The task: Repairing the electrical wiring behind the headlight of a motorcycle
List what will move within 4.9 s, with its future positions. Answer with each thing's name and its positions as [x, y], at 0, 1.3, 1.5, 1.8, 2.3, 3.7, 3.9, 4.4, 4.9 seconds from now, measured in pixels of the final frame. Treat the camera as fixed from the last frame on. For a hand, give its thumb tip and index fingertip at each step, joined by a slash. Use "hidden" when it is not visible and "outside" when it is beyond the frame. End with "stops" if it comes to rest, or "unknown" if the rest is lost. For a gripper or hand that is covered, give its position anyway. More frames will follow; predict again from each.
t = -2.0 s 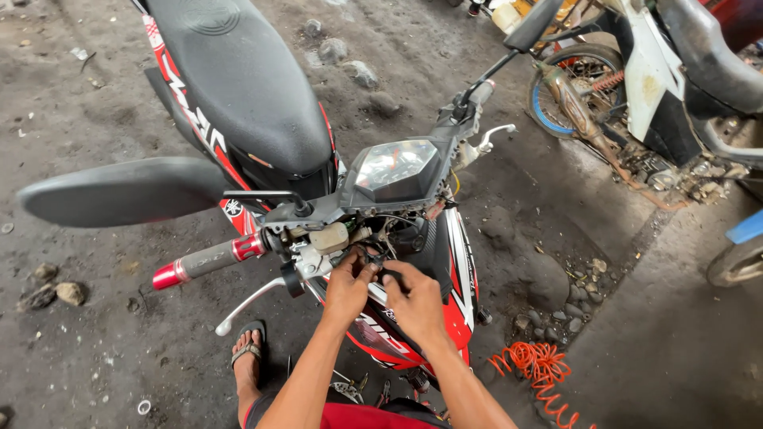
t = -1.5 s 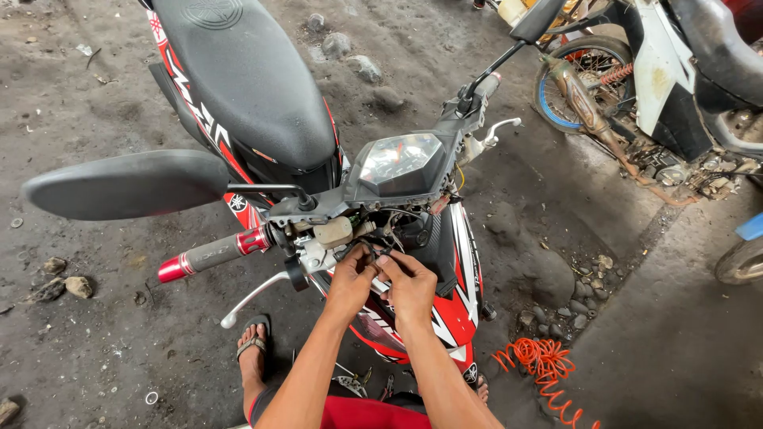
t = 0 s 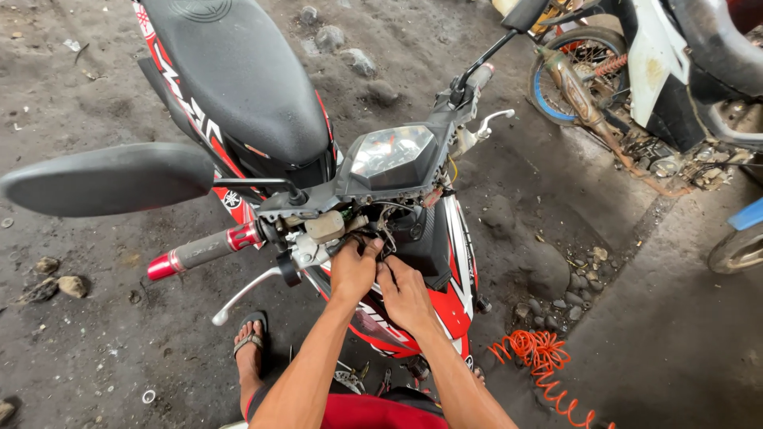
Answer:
left hand: [380, 239]/[374, 247] [375, 245]/[372, 250] [377, 242]/[370, 253] [371, 241]/[362, 250] [373, 258]/[373, 254] [366, 267]/[364, 242] [364, 269]/[359, 248] [376, 242]/[373, 249] [385, 256]/[379, 248]
right hand: [384, 267]/[379, 280] [390, 208]/[371, 225] [400, 239]/[389, 235] [386, 253]/[376, 245] [382, 246]/[374, 243] [374, 261]/[379, 256] [378, 259]/[377, 263] [383, 269]/[377, 281] [384, 252]/[380, 270]

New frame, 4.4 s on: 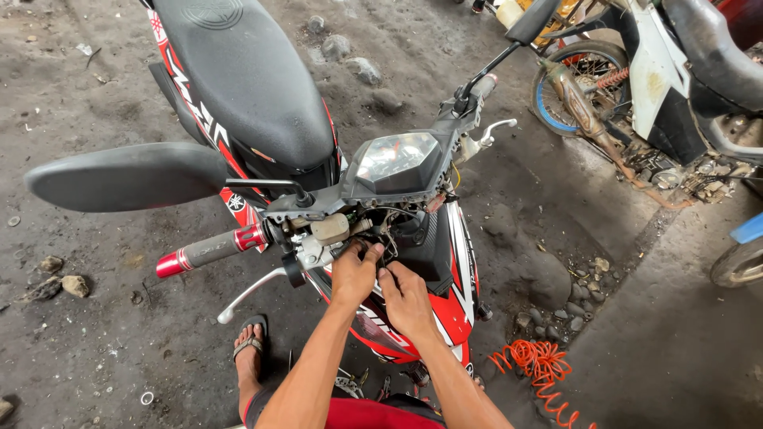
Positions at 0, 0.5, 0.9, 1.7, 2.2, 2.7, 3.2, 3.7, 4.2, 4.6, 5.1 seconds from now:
left hand: [379, 245]/[376, 251] [388, 258]/[382, 250] [382, 248]/[378, 260] [371, 242]/[364, 245] [380, 243]/[366, 252] [373, 244]/[364, 250] [372, 260]/[369, 258] [384, 243]/[366, 248] [387, 238]/[371, 250] [385, 251]/[375, 245] [374, 246]/[369, 252]
right hand: [386, 271]/[379, 283] [388, 254]/[383, 272] [400, 227]/[376, 243] [383, 263]/[379, 259] [385, 261]/[381, 253] [391, 259]/[388, 252] [389, 260]/[379, 267] [382, 265]/[378, 273] [376, 281]/[379, 285] [373, 244]/[378, 254] [388, 257]/[380, 249]

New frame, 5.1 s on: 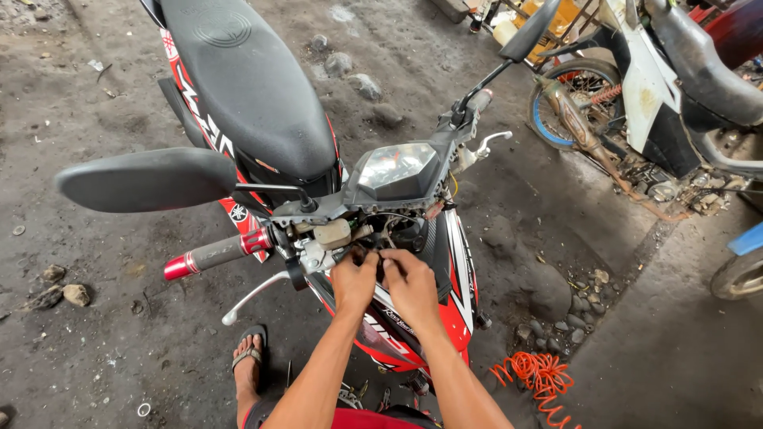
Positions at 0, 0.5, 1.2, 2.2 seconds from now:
right hand: [388, 262]/[380, 255] [387, 266]/[384, 257] [384, 257]/[383, 255] [380, 286]/[377, 289]

